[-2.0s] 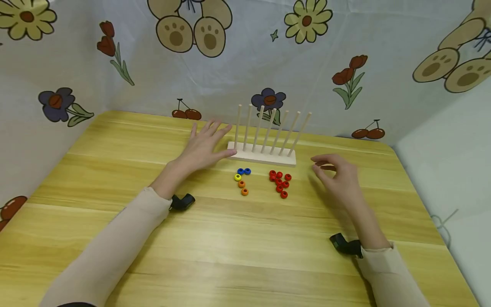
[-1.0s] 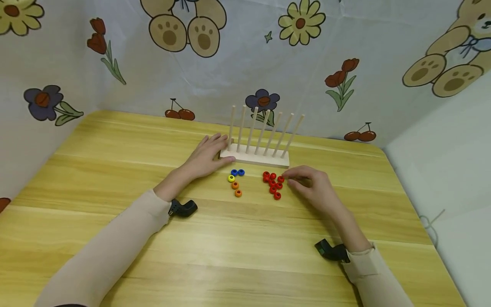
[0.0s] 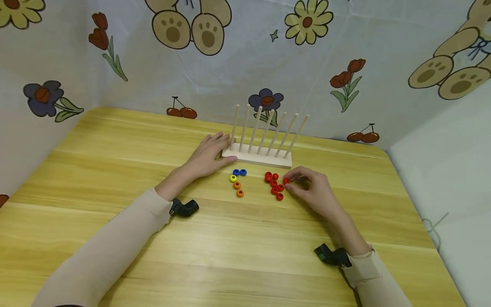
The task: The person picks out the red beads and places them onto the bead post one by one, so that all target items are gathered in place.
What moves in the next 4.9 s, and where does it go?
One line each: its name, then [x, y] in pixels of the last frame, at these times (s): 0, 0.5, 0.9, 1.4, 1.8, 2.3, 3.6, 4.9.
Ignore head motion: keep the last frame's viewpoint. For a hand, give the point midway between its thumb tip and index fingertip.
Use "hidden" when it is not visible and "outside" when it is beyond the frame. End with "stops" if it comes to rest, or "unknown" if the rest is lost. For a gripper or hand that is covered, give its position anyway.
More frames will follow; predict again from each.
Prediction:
red bead: [286, 181] [295, 168] [305, 148] [312, 112] [308, 115] [285, 155] stops
red bead: [275, 177] [275, 177] [275, 177] [275, 177] [275, 177] [275, 177] [275, 176] [282, 161]
right hand: [289, 183] [297, 169] [309, 148] [316, 111] [312, 113] [311, 122] [277, 174] [285, 162]

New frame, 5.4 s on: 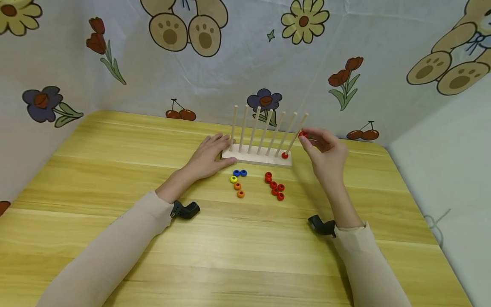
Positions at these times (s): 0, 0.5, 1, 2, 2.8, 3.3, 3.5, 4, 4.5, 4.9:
red bead: [302, 134] [311, 109] [307, 109] [286, 151] stops
red bead: [269, 175] [269, 175] [269, 175] [269, 175] [269, 175] [271, 179] [271, 180] [280, 163] [308, 131] [313, 104]
red bead: [269, 179] [269, 179] [269, 179] [269, 179] [269, 179] [263, 184] [259, 190] stops
right hand: [306, 133] [315, 108] [311, 106] [331, 107] [289, 156] [273, 180] [272, 181] [282, 164] [312, 129] [317, 104]

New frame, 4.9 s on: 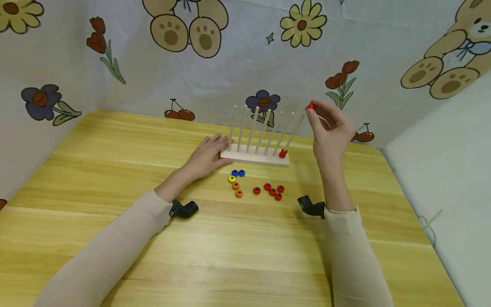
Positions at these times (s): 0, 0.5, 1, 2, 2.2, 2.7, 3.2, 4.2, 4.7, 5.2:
red bead: [311, 106] [305, 108] [303, 113] [286, 148] stops
red bead: [281, 188] [281, 188] [281, 188] [281, 188] [281, 188] [281, 188] [280, 189] [293, 163] [315, 117] [306, 109]
right hand: [314, 105] [309, 106] [306, 110] [307, 142] [303, 158] [289, 185] [282, 191] [296, 163] [318, 117] [310, 106]

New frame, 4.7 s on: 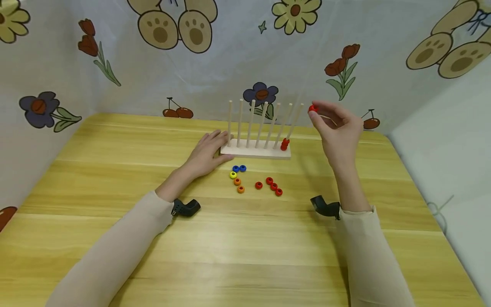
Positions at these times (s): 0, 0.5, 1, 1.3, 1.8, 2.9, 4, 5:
red bead: [313, 108] [303, 100] [295, 121] [289, 138] stops
red bead: [269, 181] [269, 181] [269, 181] [269, 181] [269, 181] [272, 177] [297, 137] [305, 101]
right hand: [316, 108] [308, 97] [303, 107] [304, 118] [287, 156] [274, 181] [301, 135] [309, 97]

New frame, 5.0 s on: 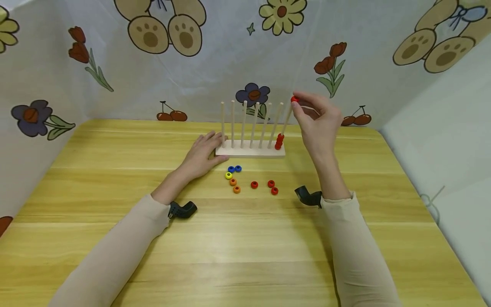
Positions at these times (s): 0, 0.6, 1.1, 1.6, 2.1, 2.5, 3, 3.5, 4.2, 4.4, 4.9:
red bead: [295, 100] [282, 133] stops
red bead: [254, 184] [254, 184] [254, 184] [254, 184] [254, 186] [254, 190] [270, 169] [283, 156] [308, 98] [303, 95] [292, 103]
right hand: [298, 97] [299, 103] [300, 129] [275, 164] [257, 188] [255, 192] [271, 171] [285, 156] [312, 97] [305, 92] [294, 100]

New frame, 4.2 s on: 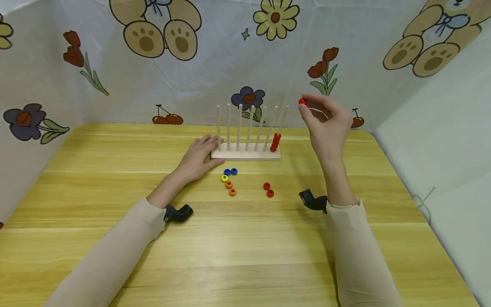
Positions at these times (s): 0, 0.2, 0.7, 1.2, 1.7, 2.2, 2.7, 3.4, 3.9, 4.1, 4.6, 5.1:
red bead: [302, 101] [297, 98] [287, 106] [281, 124] [279, 132] stops
red bead: [267, 186] [267, 186] [267, 186] [267, 186] [267, 186] [267, 186] [267, 186] [268, 183] [271, 180] [272, 174] [279, 161] [287, 147]
right hand: [306, 100] [299, 96] [288, 103] [288, 109] [286, 126] [283, 153] [267, 180] [263, 187] [270, 183] [272, 178] [279, 163] [288, 146]

